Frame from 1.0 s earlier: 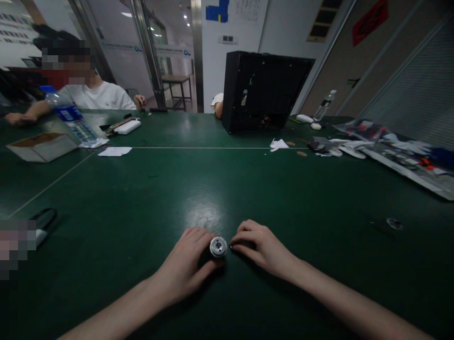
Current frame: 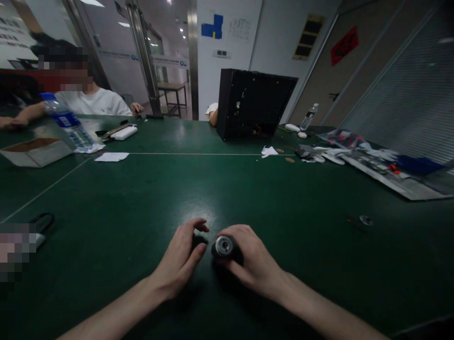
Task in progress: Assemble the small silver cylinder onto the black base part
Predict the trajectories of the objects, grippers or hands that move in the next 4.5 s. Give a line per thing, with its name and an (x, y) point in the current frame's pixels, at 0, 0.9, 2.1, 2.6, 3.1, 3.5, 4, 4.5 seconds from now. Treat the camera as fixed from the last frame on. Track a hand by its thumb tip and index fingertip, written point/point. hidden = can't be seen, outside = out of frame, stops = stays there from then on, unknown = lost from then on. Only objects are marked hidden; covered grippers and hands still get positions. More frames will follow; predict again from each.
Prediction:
dark cylindrical base with wide silver top: (224, 249) (447, 282) outside stops
small silver cylinder: (230, 248) (235, 260) (237, 300) (246, 279) (251, 292) (252, 295) (260, 302) (250, 327)
left hand: (204, 242)/(206, 223) (209, 257)/(209, 243) (194, 287)/(194, 277) (196, 286)/(195, 277) (195, 282)/(194, 274) (194, 281)/(193, 273) (196, 284)/(194, 274) (197, 285)/(194, 277)
right hand: (223, 260)/(218, 242) (423, 269)/outside (235, 294)/(232, 289) (248, 273)/(237, 266) (252, 285)/(245, 272) (256, 295)/(245, 272) (260, 306)/(249, 281) (252, 326)/(242, 305)

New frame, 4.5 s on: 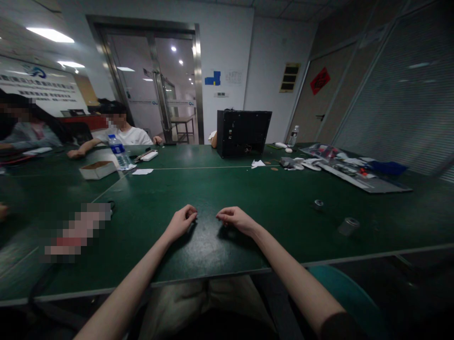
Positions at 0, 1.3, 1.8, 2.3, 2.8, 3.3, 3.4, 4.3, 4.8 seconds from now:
black base part with narrow silver top: (318, 205) (318, 205) (318, 205) (292, 205) (264, 204) (211, 228) stops
small silver cylinder: (217, 216) (348, 220) hidden hidden hidden hidden hidden hidden hidden
right hand: (219, 218)/(217, 218) (351, 220)/(353, 220) (353, 219)/(358, 220) (314, 205)/(311, 194) (262, 209)/(257, 199) (208, 239)/(200, 217) (210, 243)/(202, 217) (213, 238)/(207, 228) (213, 238)/(207, 228)

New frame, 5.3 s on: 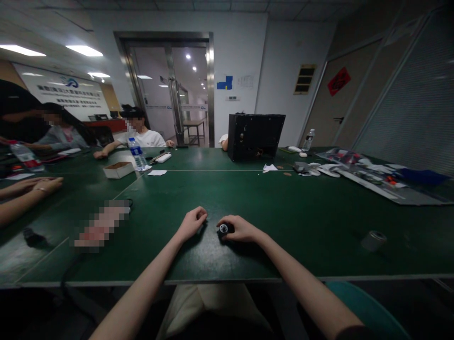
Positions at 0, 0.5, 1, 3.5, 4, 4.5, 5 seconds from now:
left hand: (208, 215)/(207, 217) (210, 220)/(209, 222) (221, 210)/(221, 218) unknown

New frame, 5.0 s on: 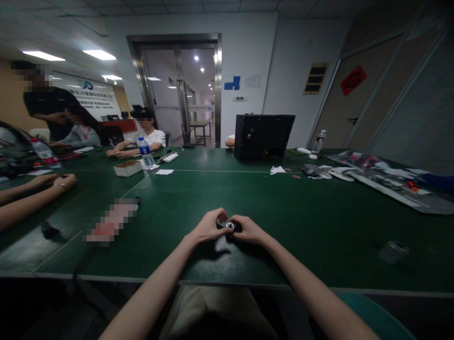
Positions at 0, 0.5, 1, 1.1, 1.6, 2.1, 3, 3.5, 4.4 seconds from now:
right hand: (232, 235)/(229, 228) (231, 236)/(229, 226) (237, 222)/(231, 220) (235, 224)/(229, 221) (232, 223)/(228, 222) (232, 224)/(229, 222) (231, 224)/(228, 224) (233, 221)/(230, 221) (229, 232)/(229, 215)

